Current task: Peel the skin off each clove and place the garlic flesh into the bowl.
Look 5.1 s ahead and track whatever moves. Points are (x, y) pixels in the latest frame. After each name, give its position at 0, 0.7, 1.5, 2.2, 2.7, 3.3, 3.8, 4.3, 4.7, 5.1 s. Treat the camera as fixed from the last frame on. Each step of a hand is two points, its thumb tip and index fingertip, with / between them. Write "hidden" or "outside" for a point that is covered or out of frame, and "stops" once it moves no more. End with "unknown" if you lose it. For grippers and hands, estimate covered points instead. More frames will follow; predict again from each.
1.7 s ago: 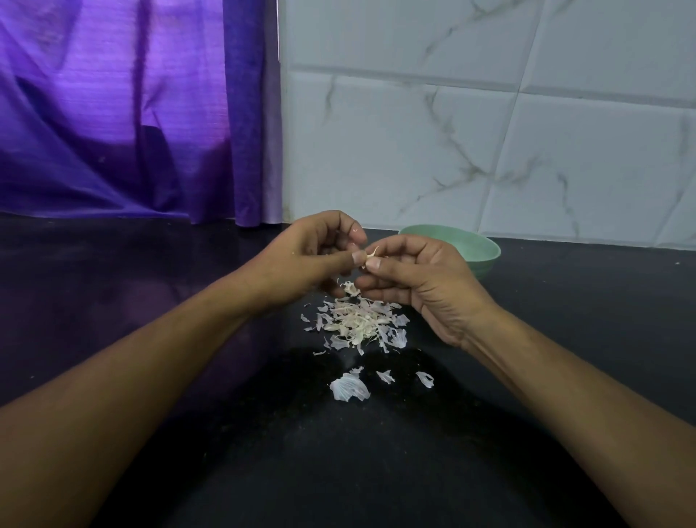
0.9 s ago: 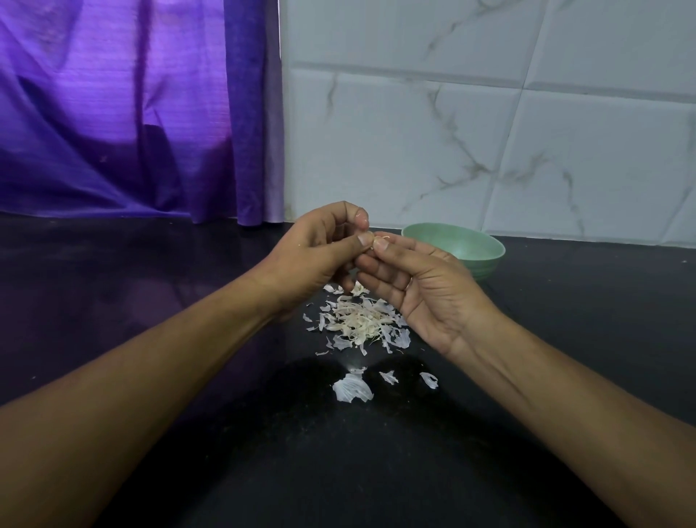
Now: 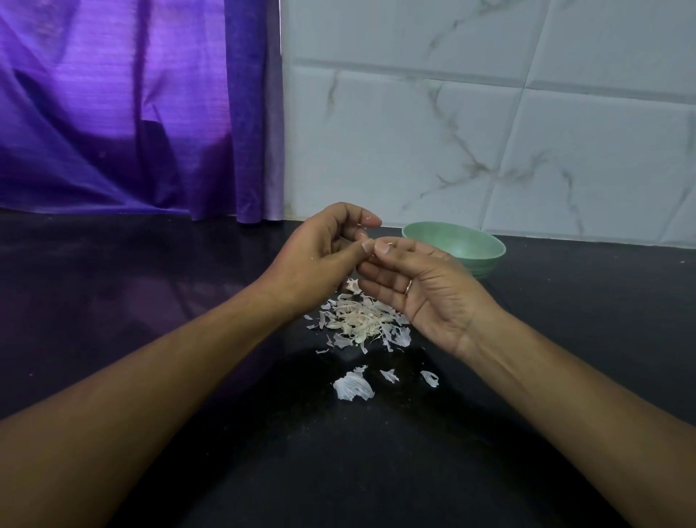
left hand: (366, 245)/(374, 226) (371, 245)/(369, 249) (367, 250)/(369, 255) (371, 249)/(366, 256) (364, 256)/(363, 263) (368, 250)/(367, 260) (367, 252)/(366, 258) (368, 248)/(366, 258) (366, 251)/(367, 259) (370, 256)/(370, 252)
right hand: (372, 250)/(369, 244) (377, 252)/(380, 245) (380, 256)/(380, 252) (380, 257)/(379, 253) (377, 260)/(377, 258) (380, 256)/(380, 254) (378, 257)/(378, 255) (381, 250)/(374, 247) (378, 256)/(373, 253) (382, 260)/(377, 255)

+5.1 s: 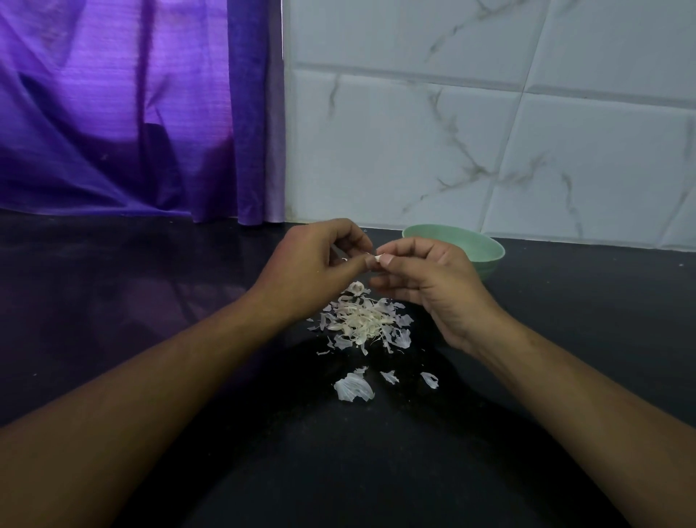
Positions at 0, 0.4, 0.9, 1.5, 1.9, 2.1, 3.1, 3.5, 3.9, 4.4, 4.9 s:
small garlic clove: (377, 258) (378, 257) (379, 250) (396, 236) (393, 251) (385, 251) (371, 256) stops
left hand: (371, 258)/(371, 254) (377, 259)/(367, 253) (375, 252)/(367, 252) (384, 285)/(377, 281) (368, 263)/(372, 269) (373, 270)/(359, 270) (363, 258)/(361, 266) (372, 246)/(368, 262) stops
right hand: (382, 262)/(377, 257) (381, 264)/(369, 260) (376, 256)/(366, 252) (394, 241)/(395, 234) (391, 254)/(385, 242) (383, 261)/(377, 246) (375, 267)/(374, 259) (377, 264)/(375, 257) (378, 260)/(377, 255) (378, 262)/(380, 255) (375, 258)/(372, 255)

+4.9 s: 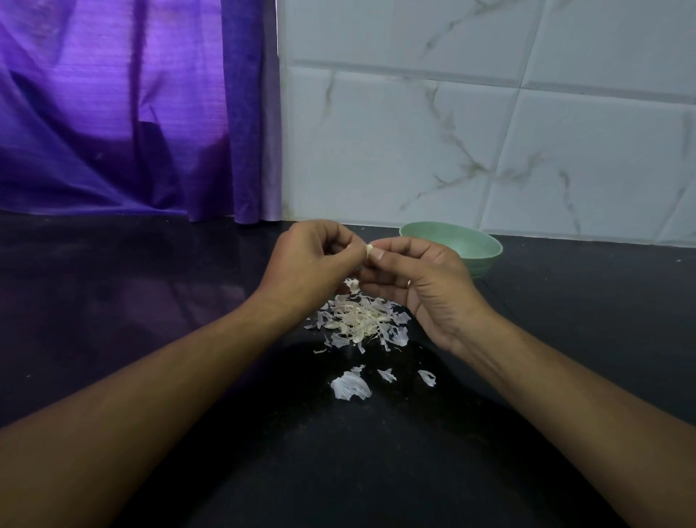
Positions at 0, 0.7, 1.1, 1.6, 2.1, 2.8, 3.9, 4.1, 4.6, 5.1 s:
left hand: (364, 246)/(366, 256) (370, 239)/(365, 251) (364, 249)/(366, 255) (362, 249)/(360, 259) (364, 245)/(364, 256) (358, 260)/(355, 256) (364, 255)/(367, 260) (367, 252)/(367, 258) (367, 247)/(365, 245) (366, 247)/(365, 252)

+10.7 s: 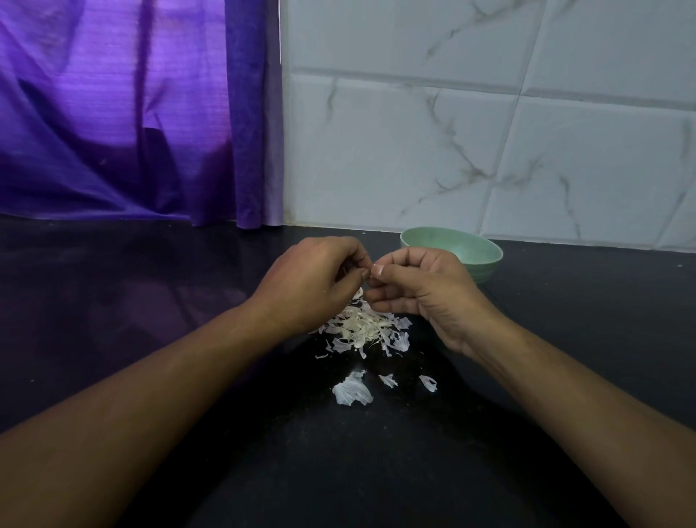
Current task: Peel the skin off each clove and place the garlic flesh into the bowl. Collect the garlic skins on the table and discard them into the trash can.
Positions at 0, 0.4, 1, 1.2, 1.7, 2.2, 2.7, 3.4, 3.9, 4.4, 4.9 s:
small garlic clove: (373, 270) (373, 272) (380, 268) (388, 257) (388, 254) (387, 256) (427, 221) (451, 234) hidden hidden hidden
left hand: (364, 271)/(368, 270) (366, 271)/(367, 274) (348, 260)/(351, 262) (351, 254)/(355, 260) (363, 274)/(353, 270) (367, 275)/(341, 276) (357, 265)/(331, 274) (364, 272)/(347, 274) (327, 281)/(320, 262) (322, 255)/(337, 247) (361, 252)/(371, 265)
right hand: (375, 274)/(374, 274) (372, 278)/(371, 275) (379, 277)/(377, 267) (388, 264)/(386, 257) (388, 259)/(383, 255) (387, 262)/(389, 256) (427, 223)/(432, 220) (461, 231)/(456, 229) (386, 266)/(380, 267) (393, 252)/(375, 259) (402, 241)/(382, 256)

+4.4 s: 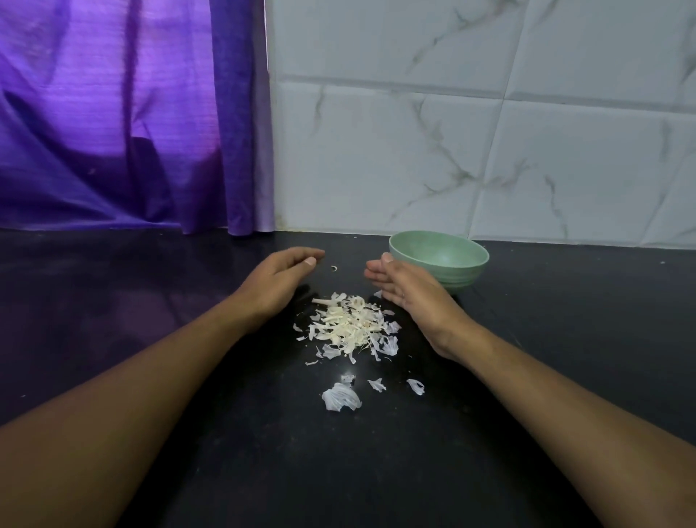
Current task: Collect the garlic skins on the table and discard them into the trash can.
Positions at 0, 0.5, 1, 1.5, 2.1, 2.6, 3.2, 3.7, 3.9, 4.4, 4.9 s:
pile of garlic skins: (351, 327) (351, 327) (370, 360) (374, 376) (365, 377) (362, 370) stops
left hand: (312, 262)/(327, 253) (351, 258)/(361, 270) (365, 289)/(391, 308) (348, 300)/(366, 320) (343, 310)/(343, 301) (318, 311)/(330, 298) (350, 340)/(338, 310) (336, 315)/(340, 299) (342, 322)/(338, 306) (323, 307)/(340, 295) (335, 308)/(348, 296)
right hand: (381, 257)/(364, 264) (390, 247)/(371, 261) (386, 256)/(348, 295) (434, 306)/(411, 306) (338, 441)/(375, 307) (339, 316)/(359, 287) (392, 276)/(374, 298) (398, 268)/(374, 298) (401, 268)/(374, 297) (408, 267)/(374, 297) (408, 266)/(375, 296)

